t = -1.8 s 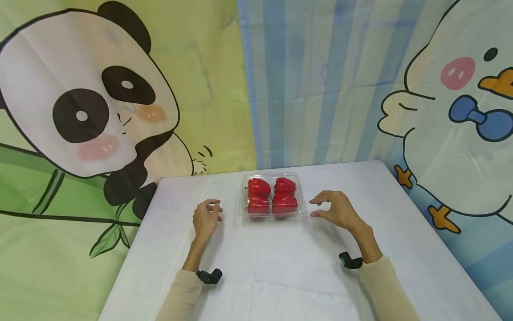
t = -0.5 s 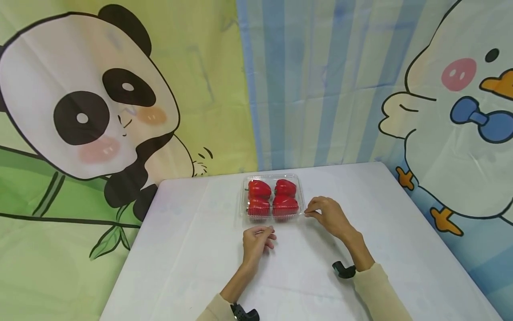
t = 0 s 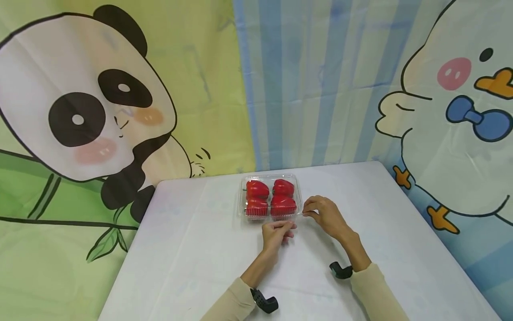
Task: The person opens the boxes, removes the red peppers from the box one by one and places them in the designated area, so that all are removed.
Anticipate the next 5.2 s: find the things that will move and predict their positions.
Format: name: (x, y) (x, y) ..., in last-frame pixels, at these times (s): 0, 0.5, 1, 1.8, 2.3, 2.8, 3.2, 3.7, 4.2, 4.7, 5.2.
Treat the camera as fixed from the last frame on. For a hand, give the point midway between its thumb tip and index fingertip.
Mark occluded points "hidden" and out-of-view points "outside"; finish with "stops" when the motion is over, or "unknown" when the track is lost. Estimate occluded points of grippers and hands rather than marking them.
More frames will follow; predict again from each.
left hand: (292, 223) (299, 219) stops

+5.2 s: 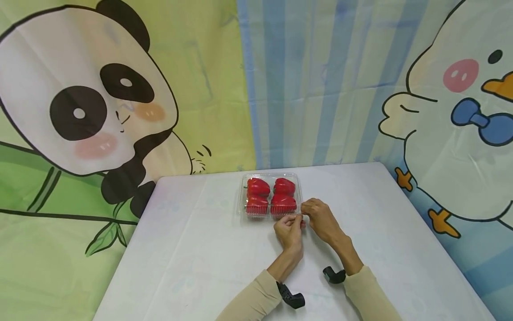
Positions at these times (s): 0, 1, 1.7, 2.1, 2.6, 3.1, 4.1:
left hand: (301, 217) (303, 219) (302, 218) (302, 219) (301, 220) (302, 224) (300, 240)
right hand: (302, 213) (300, 197) (297, 172) (300, 157) (301, 151) (298, 157) (296, 169)

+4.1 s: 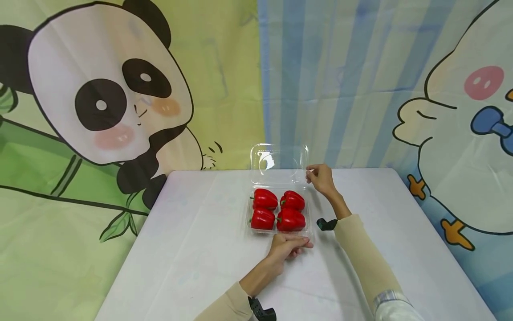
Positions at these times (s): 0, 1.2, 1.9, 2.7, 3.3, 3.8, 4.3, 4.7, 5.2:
clear plastic clamshell box: (278, 199) (278, 200) (277, 206) (276, 209) stops
left hand: (307, 241) (241, 223) (240, 229) (240, 232) (240, 231) (239, 215) (242, 207) stops
right hand: (306, 170) (305, 174) (303, 177) (302, 181) (302, 185) stops

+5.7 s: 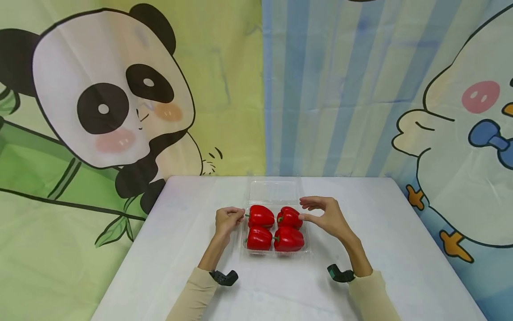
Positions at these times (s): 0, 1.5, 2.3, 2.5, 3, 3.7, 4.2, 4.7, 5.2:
right hand: (297, 210) (287, 238) (287, 239) (287, 239) (287, 238) (287, 238) stops

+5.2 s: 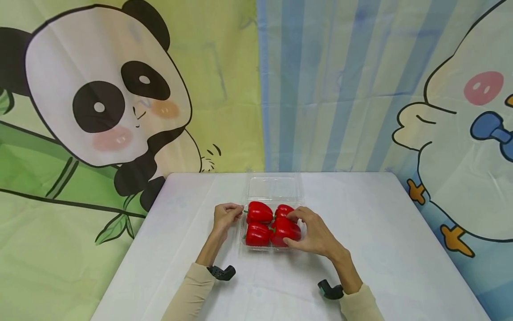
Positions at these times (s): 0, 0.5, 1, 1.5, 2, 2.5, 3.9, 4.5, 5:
red bell pepper: (286, 232) (287, 231) (287, 230) (288, 228) (289, 227) (291, 225) (299, 221) (307, 215) (312, 211)
right hand: (283, 231) (283, 230) (284, 229) (285, 227) (287, 227) (290, 225) (297, 221) (305, 215) (310, 210)

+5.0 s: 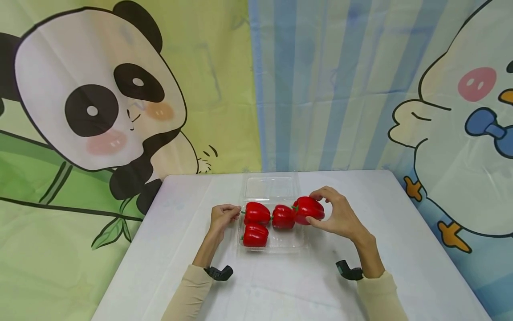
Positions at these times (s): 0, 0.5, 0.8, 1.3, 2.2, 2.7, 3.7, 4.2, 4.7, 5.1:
red bell pepper: (309, 210) (315, 206) (317, 205) (321, 202) (325, 200) (326, 198) (329, 196) (330, 194) stops
right hand: (307, 210) (315, 205) (318, 203) (324, 200) (327, 199) (327, 195) (330, 192) (330, 190) stops

